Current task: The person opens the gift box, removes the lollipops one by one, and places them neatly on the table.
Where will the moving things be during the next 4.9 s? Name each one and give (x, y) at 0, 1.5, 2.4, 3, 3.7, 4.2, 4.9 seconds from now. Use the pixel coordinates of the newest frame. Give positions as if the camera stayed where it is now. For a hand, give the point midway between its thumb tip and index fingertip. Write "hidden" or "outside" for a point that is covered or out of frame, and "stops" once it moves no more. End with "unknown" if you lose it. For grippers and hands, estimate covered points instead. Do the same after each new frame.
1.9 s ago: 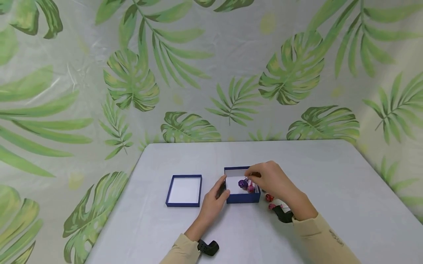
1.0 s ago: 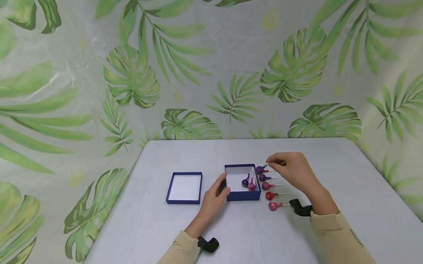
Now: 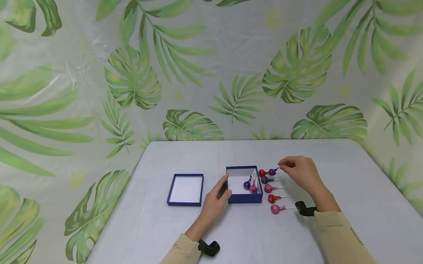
right hand: (281, 165) (287, 171) (290, 175) (290, 174) (290, 168) (279, 168) (257, 173)

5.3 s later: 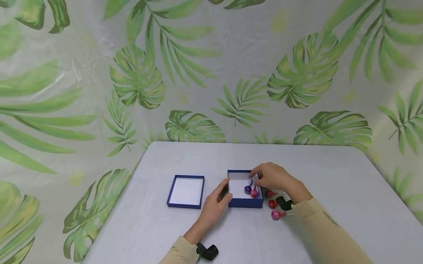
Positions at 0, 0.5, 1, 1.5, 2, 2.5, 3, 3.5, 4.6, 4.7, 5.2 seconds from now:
purple lollipop: (249, 189) (249, 189) (248, 190) (250, 186) (248, 184) (246, 180) (250, 177) (255, 176) (275, 181) (276, 182) (278, 187)
right hand: (254, 180) (254, 183) (256, 181) (254, 177) (253, 176) (253, 173) (259, 171) (266, 170) (286, 174) (287, 176) (289, 181)

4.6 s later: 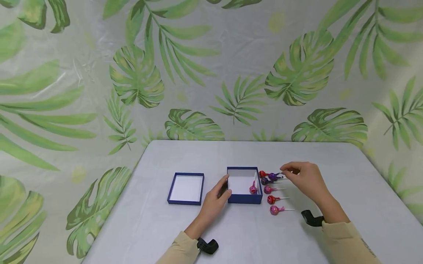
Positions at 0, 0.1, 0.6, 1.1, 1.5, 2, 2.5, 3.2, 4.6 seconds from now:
purple lollipop: (273, 177) (274, 178) (276, 183) (276, 185) (277, 185) (279, 186) (278, 186) (279, 186) hidden
right hand: (284, 171) (285, 172) (286, 177) (289, 179) (291, 181) (292, 186) (291, 185) (292, 175) (257, 174)

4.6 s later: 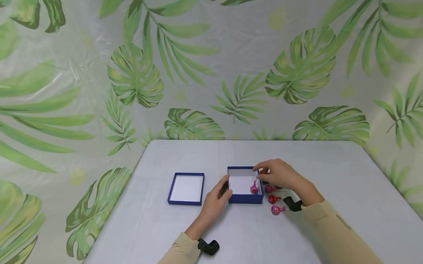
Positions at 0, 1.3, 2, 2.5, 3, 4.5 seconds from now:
pink lollipop: (254, 189) (254, 189) (255, 190) (254, 190) (255, 190) (257, 175)
right hand: (258, 174) (256, 174) (257, 176) (260, 179) (261, 179) (267, 167)

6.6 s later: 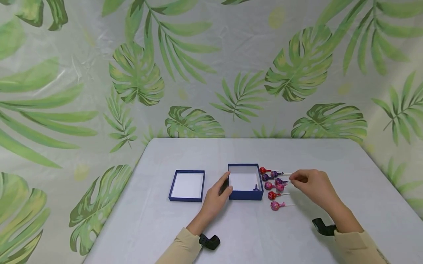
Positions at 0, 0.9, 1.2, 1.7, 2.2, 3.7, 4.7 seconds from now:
right hand: (292, 180) (299, 186) (299, 187) (298, 190) (301, 188) (266, 175) (254, 177)

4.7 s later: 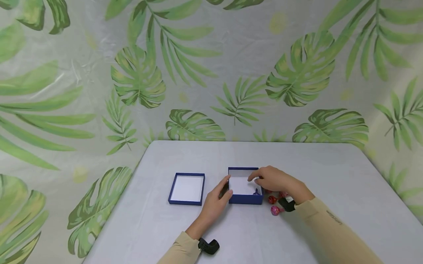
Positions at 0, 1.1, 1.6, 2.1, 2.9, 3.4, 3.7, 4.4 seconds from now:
dark purple lollipop: (256, 194) hidden (258, 194) (259, 194) (260, 195) (254, 188) (254, 187) (262, 182)
right hand: (254, 180) (256, 183) (258, 182) (262, 184) (263, 189) (264, 182) (264, 181) (274, 177)

